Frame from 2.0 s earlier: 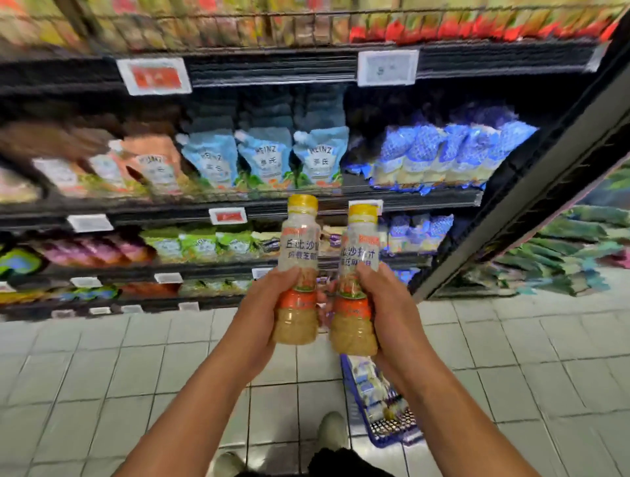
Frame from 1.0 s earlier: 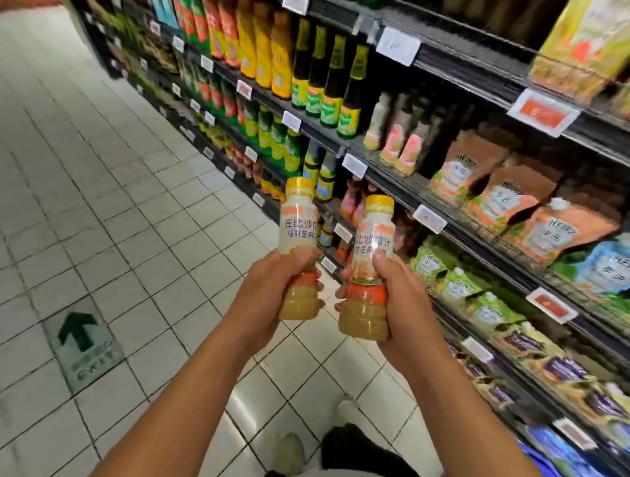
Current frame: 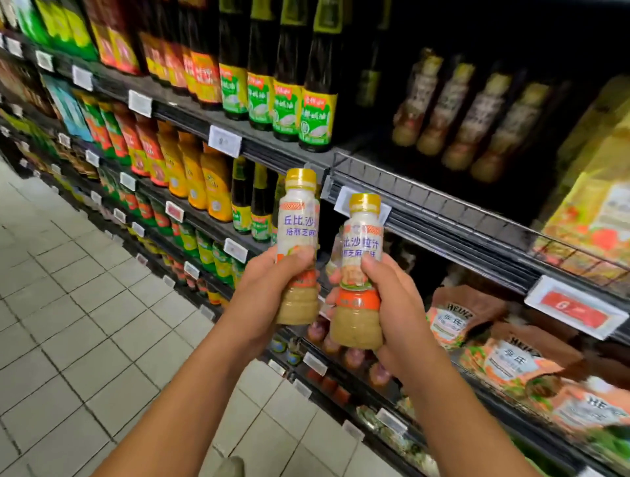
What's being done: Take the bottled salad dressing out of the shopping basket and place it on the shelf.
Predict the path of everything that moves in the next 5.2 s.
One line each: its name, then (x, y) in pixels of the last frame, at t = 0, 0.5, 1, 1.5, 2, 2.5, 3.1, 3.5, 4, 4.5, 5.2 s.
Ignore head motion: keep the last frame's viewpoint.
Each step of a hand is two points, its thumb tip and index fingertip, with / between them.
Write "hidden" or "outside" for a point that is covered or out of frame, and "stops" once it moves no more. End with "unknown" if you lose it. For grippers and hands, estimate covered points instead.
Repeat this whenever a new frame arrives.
yellow-capped sesame dressing bottle: (297, 248) (324, 119) (371, 89) (379, 101) (379, 111) (391, 109) (402, 108) (405, 107) (408, 106) (403, 101) (374, 82)
yellow-capped sesame dressing bottle: (359, 271) (360, 146) (402, 95) (406, 111) (407, 119) (422, 123) (430, 118) (434, 116) (436, 114) (428, 106) (397, 89)
left hand: (313, 255)/(316, 263) (341, 134)/(343, 149) (382, 99)/(387, 103) (385, 128)/(392, 108) (381, 154)/(387, 121) (390, 156)/(386, 128) (399, 152)/(392, 126) (400, 149)/(394, 123) (396, 146)/(390, 126) (402, 133)/(397, 107) (418, 218)/(431, 202)
right hand: (357, 257)/(341, 253) (361, 154)/(364, 155) (405, 100)/(404, 110) (400, 121)/(418, 110) (387, 154)/(411, 144) (402, 166)/(424, 161) (410, 157)/(431, 152) (418, 158)/(431, 155) (418, 150)/(431, 153) (422, 138)/(429, 151) (451, 241)/(449, 241)

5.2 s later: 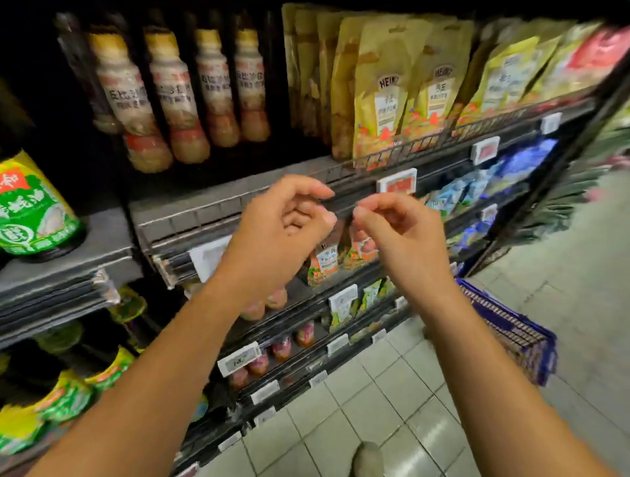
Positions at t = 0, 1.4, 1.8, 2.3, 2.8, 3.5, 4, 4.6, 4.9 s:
yellow-capped sesame dressing bottle: hidden (460, 320) (460, 320) (460, 320) (460, 320) (463, 322) (458, 324) (493, 314) (525, 296)
yellow-capped sesame dressing bottle: hidden (502, 343) (502, 343) (502, 343) (502, 343) (502, 343) (498, 341) (511, 334) (545, 313)
left hand: (330, 218)/(335, 198) (550, 328)/(552, 322) (536, 286)/(542, 278) (537, 264)/(541, 258) (524, 276)/(516, 274) (460, 322)/(460, 315) (455, 327)/(452, 321) (501, 319)/(492, 321) (533, 303)/(525, 304)
right hand: (356, 212)/(356, 214) (609, 361)/(607, 357) (586, 311)/(584, 308) (588, 292)/(587, 289) (570, 305)/(570, 306) (505, 338)/(504, 338) (498, 338)/(496, 335) (511, 327)/(504, 330) (547, 304)/(539, 312)

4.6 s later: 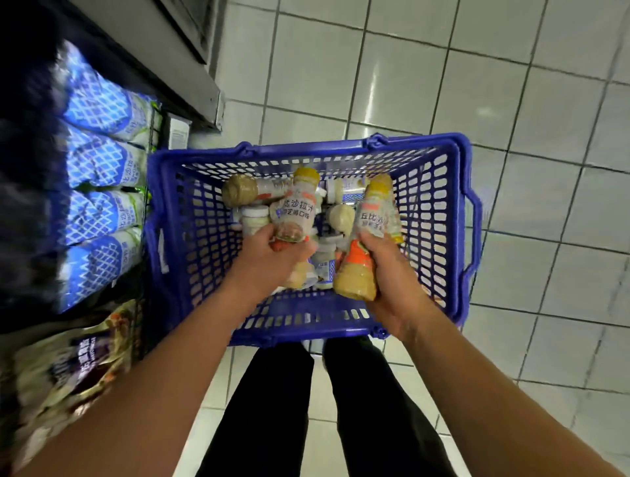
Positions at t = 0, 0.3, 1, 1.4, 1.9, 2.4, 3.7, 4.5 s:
yellow-capped sesame dressing bottle: (294, 224) (332, 221) hidden hidden hidden hidden hidden hidden
yellow-capped sesame dressing bottle: (365, 237) (452, 264) hidden hidden hidden hidden hidden hidden
left hand: (317, 245)/(304, 238) (376, 286)/(351, 243) unknown
right hand: (356, 230)/(345, 231) (451, 270)/(419, 239) unknown

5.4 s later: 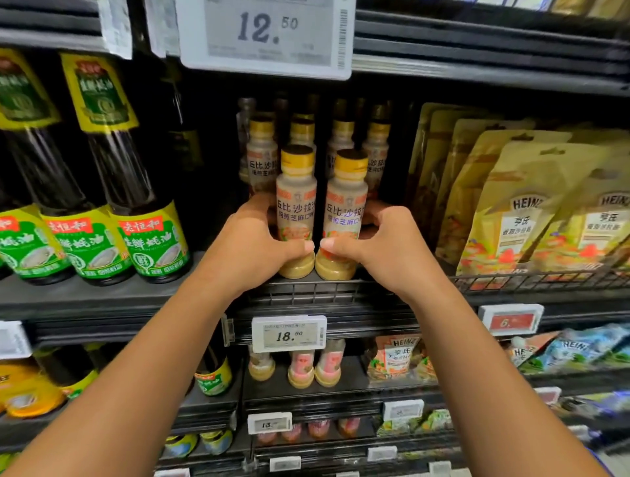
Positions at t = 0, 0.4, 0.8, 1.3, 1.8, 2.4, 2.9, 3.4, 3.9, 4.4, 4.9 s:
yellow-capped sesame dressing bottle: (295, 210) (299, 209) (332, 194) (333, 183) (334, 177) (338, 175) (338, 175) hidden hidden hidden hidden
yellow-capped sesame dressing bottle: (343, 214) (348, 215) (373, 198) (371, 185) (372, 179) (380, 180) (380, 189) hidden hidden hidden hidden
left hand: (314, 244)/(293, 204) (314, 261)/(295, 225) (324, 229)/(313, 201) (319, 207)/(314, 196) (322, 203)/(317, 191) (367, 200)/(358, 208) (420, 268)/(423, 265) (585, 459)/(595, 463) outside outside outside
right hand: (319, 242)/(336, 214) (334, 259)/(351, 235) (362, 237)/(372, 214) (355, 216)/(369, 200) (360, 205)/(370, 192) (377, 215)/(373, 208) (436, 285)/(436, 283) outside outside outside outside

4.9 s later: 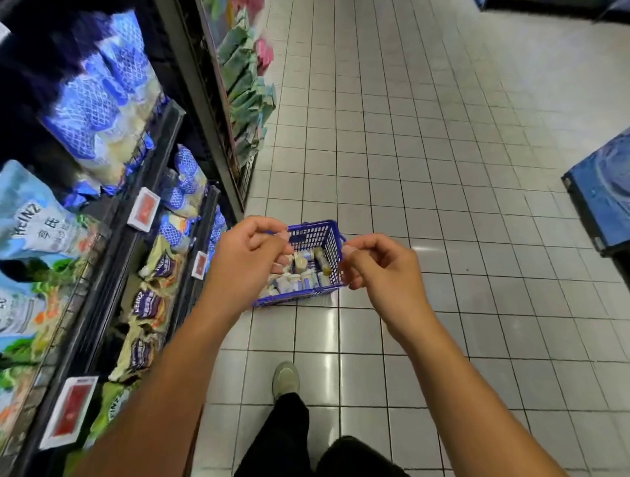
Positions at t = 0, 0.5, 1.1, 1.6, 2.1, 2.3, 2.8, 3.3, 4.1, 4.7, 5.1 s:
yellow-capped sesame dressing bottle: hidden (263, 283) (263, 283) (263, 283) (265, 281) (265, 283) (267, 282) (279, 252) (274, 161) (225, 135) (187, 240)
yellow-capped sesame dressing bottle: (322, 262) (322, 262) (322, 262) (322, 262) (321, 260) (321, 260) (319, 274) (314, 263) (305, 182) (268, 136) (233, 198)
left hand: (279, 235)/(286, 232) (260, 194)/(265, 191) (271, 202)/(273, 203) (263, 259)/(264, 260) (272, 287)/(261, 280) (270, 287)/(261, 280) (275, 278)/(268, 279) (287, 247)/(285, 248) (275, 149)/(281, 161) (220, 121)/(229, 126) (168, 220)/(165, 230)
right hand: (347, 250)/(343, 249) (339, 204)/(338, 204) (331, 201)/(331, 209) (314, 255)/(314, 256) (320, 264)/(324, 258) (317, 264)/(322, 256) (309, 266)/(322, 262) (306, 254)/(306, 254) (298, 143)/(283, 166) (248, 84)/(253, 121) (197, 144)/(214, 208)

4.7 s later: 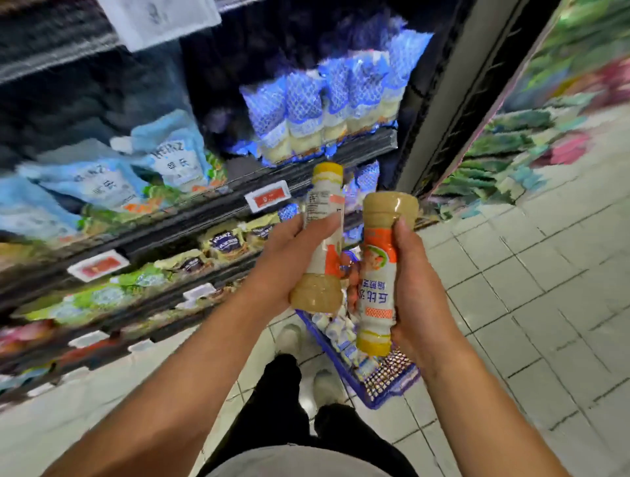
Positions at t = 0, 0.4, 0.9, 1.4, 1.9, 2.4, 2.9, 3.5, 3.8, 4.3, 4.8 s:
yellow-capped sesame dressing bottle: (321, 239) (117, 318) outside hidden hidden hidden hidden hidden hidden hidden hidden
yellow-capped sesame dressing bottle: (381, 272) (198, 336) outside hidden hidden hidden hidden hidden outside outside hidden
left hand: (340, 218)/(343, 230) (105, 295)/(134, 282) outside unknown
right hand: (396, 221)/(354, 259) (170, 274)/(147, 328) outside unknown

